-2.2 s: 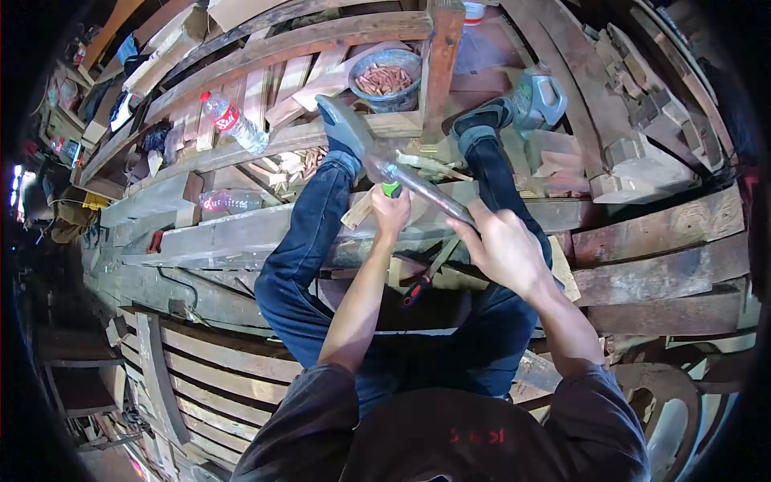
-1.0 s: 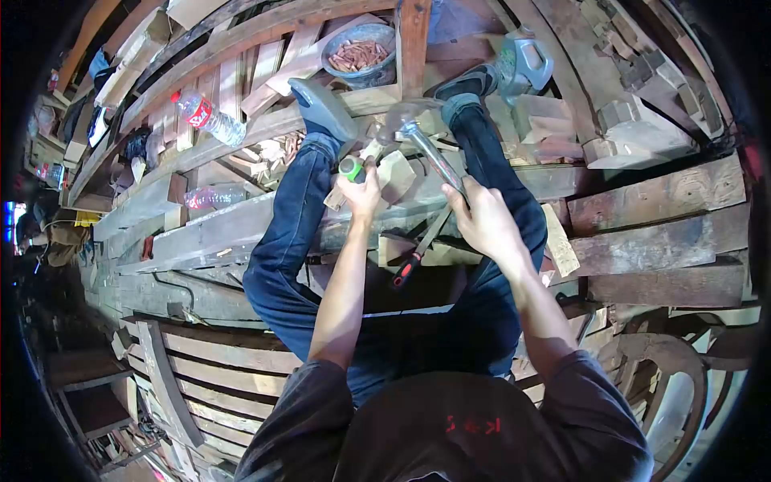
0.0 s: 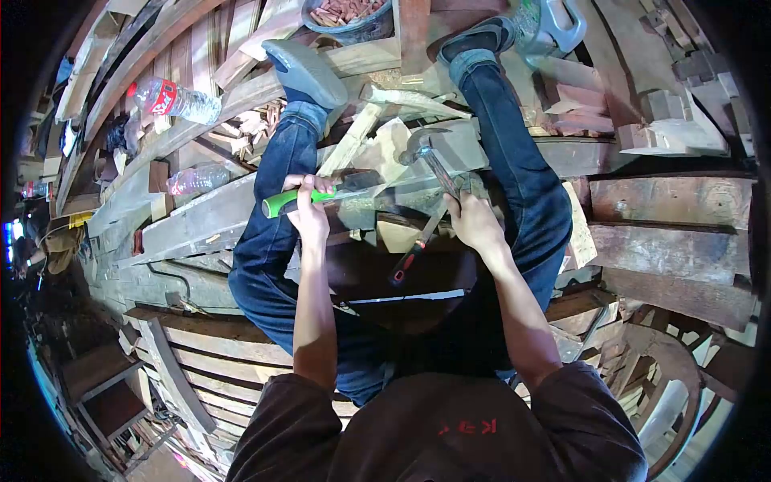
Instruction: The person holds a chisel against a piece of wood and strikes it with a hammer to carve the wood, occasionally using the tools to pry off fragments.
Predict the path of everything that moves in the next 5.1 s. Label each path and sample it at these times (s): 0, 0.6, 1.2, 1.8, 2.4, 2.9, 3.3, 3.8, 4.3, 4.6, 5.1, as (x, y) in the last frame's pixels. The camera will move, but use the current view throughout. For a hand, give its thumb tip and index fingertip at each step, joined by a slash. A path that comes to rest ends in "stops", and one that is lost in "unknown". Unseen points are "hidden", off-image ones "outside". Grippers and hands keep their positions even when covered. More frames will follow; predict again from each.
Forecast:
claw hammer with metal handle: (441, 175) (441, 173) (441, 173) (441, 172) (440, 173) (443, 173) (445, 175) (470, 165) stops
green-handled chisel: (311, 198) (299, 204) (355, 193) (354, 194) (363, 201) (321, 198) (354, 195) (370, 200) (377, 171) (391, 188) (401, 191)
pale carved wood block: (384, 152) (384, 152) (384, 152) (384, 152) (384, 152) (384, 152) (384, 152) (399, 162) stops
left hand: (308, 177)/(307, 187) (304, 178)/(298, 187) (372, 191)/(363, 204) (374, 191)/(371, 201) (378, 199)/(369, 206) (342, 183)/(336, 183) (369, 194)/(351, 191) (389, 199)/(384, 196) (383, 175)/(381, 151) (398, 196)/(395, 163) (411, 200)/(394, 176)
right hand: (448, 196)/(461, 203) (449, 196)/(462, 204) (450, 196)/(463, 205) (450, 196)/(463, 208) (447, 198)/(457, 201) (450, 197)/(459, 202) (453, 202)/(460, 206) (475, 191)/(477, 203) (479, 192)/(480, 202) stops

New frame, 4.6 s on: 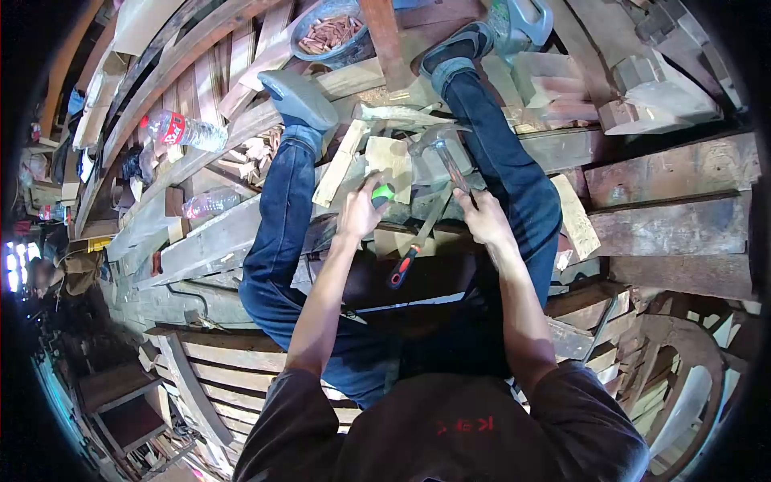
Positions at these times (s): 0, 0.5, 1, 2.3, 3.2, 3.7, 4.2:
green-handled chisel: (381, 196) (390, 198) (304, 176) (356, 146) (359, 143) (361, 129) (365, 128)
pale carved wood block: (389, 165) (385, 168) (377, 176) stops
left hand: (388, 203)/(382, 173) (401, 206)/(382, 185) (317, 150)/(304, 166) (377, 128)/(363, 140) (381, 126)/(368, 137) (382, 115)/(369, 121) (389, 119)/(378, 125)

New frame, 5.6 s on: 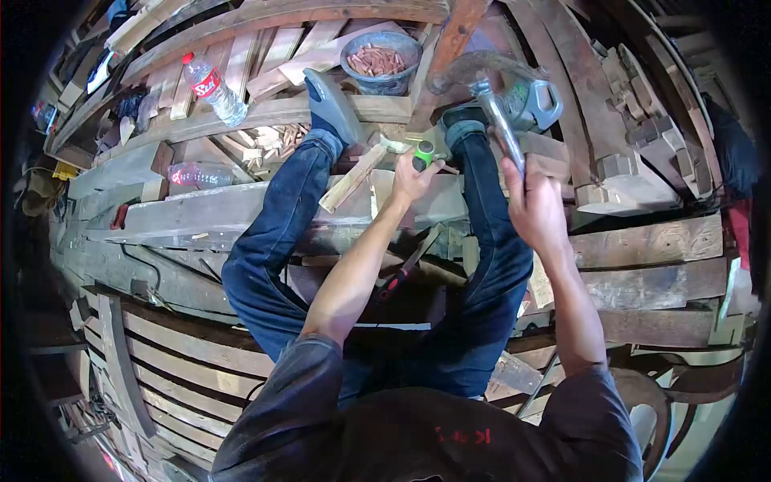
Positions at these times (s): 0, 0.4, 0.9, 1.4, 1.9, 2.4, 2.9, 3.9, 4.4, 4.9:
claw hammer with metal handle: (500, 124) (491, 130) (467, 168) (490, 172) (510, 151) (473, 213) (443, 239) (450, 239) stops
green-handled chisel: (422, 159) (421, 159) (443, 176) (438, 172) (428, 165) (406, 158) (372, 164) (384, 169) stops
left hand: (442, 165)/(434, 161) (438, 165)/(430, 164) (456, 177)/(447, 161) (452, 177)/(447, 164) (445, 172)/(438, 165) (422, 160)/(415, 157) (379, 146)/(368, 147) (402, 156)/(390, 161) stops
right hand: (503, 164)/(517, 174) (500, 172)/(517, 179) (488, 198)/(507, 201) (508, 208)/(523, 210) (514, 194)/(529, 207) (478, 241)/(485, 251) (448, 259)/(457, 270) (455, 257)/(461, 268) stops

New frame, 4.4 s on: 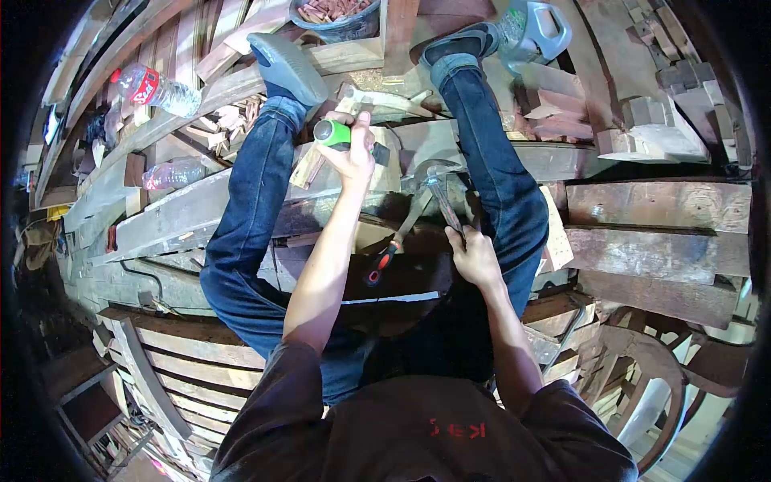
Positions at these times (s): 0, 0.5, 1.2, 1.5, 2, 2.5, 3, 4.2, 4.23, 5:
claw hammer with metal handle: (445, 204) (445, 203) (445, 204) (445, 203) (446, 204) (455, 200) (497, 117) (436, 112) (438, 109) (467, 90)
green-handled chisel: (345, 137) (347, 138) (349, 137) (348, 133) (351, 133) (353, 117) (374, 110) (389, 110) (390, 110) (371, 111)
left hand: (365, 115)/(351, 124) (368, 116)/(353, 126) (373, 116)/(358, 125) (372, 112)/(358, 123) (374, 114)/(361, 124) (376, 102)/(364, 111) (398, 103)/(386, 111) (412, 109)/(399, 107) (413, 108)/(399, 109) (398, 104)/(387, 114)
right hand: (450, 228)/(460, 239) (450, 229)/(460, 240) (451, 229)/(461, 240) (452, 229)/(461, 241) (452, 229)/(462, 240) (460, 228)/(468, 240) (509, 179)/(524, 194) (463, 167)/(496, 172) (466, 166)/(498, 172) (482, 162)/(512, 167)

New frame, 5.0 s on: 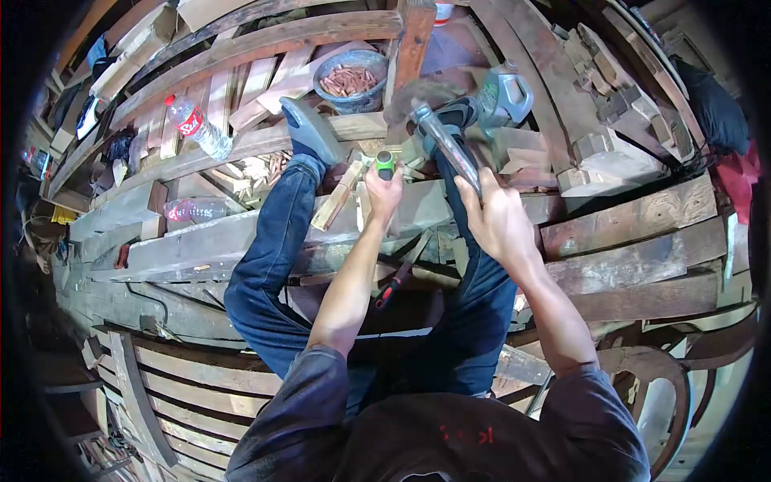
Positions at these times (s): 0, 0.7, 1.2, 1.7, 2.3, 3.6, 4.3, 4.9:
claw hammer with metal handle: (448, 145) (453, 188) (429, 234) (440, 240) (438, 244) stops
green-handled chisel: (384, 166) (374, 167) (352, 179) (333, 188) (334, 185) (332, 186) (342, 189) (355, 181)
left hand: (404, 161)/(395, 169) (389, 161)/(380, 161) (356, 158)/(346, 162) (337, 168)/(328, 176) (337, 177)/(334, 173) (328, 177)/(328, 172) (347, 180)/(342, 176) (370, 175)/(362, 183)
right hand: (458, 184)/(477, 189) (462, 218)/(474, 229) (436, 254)/(446, 263) (445, 259)/(455, 268) (444, 261)/(454, 270) stops

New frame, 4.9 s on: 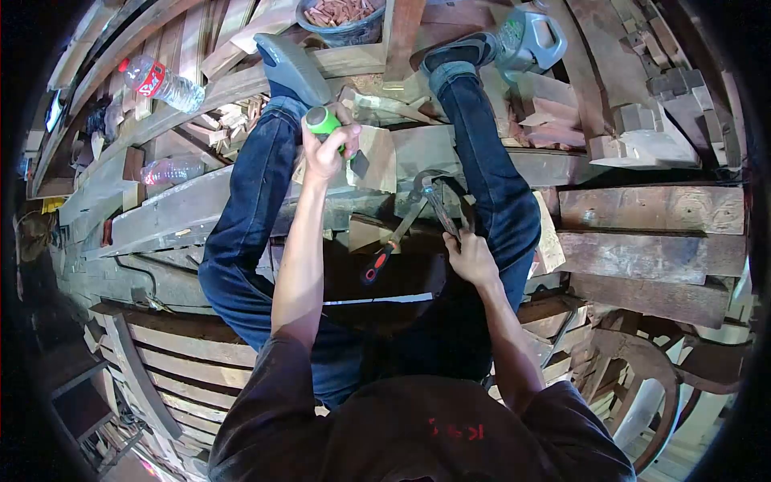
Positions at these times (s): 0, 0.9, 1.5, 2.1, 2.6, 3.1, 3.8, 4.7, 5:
green-handled chisel: (334, 134) (354, 126) (351, 127) (343, 124) (351, 126) stops
left hand: (354, 125)/(344, 136) (375, 120)/(366, 129) (370, 119)/(363, 129) (363, 118)/(355, 128) (370, 117)/(361, 128) stops

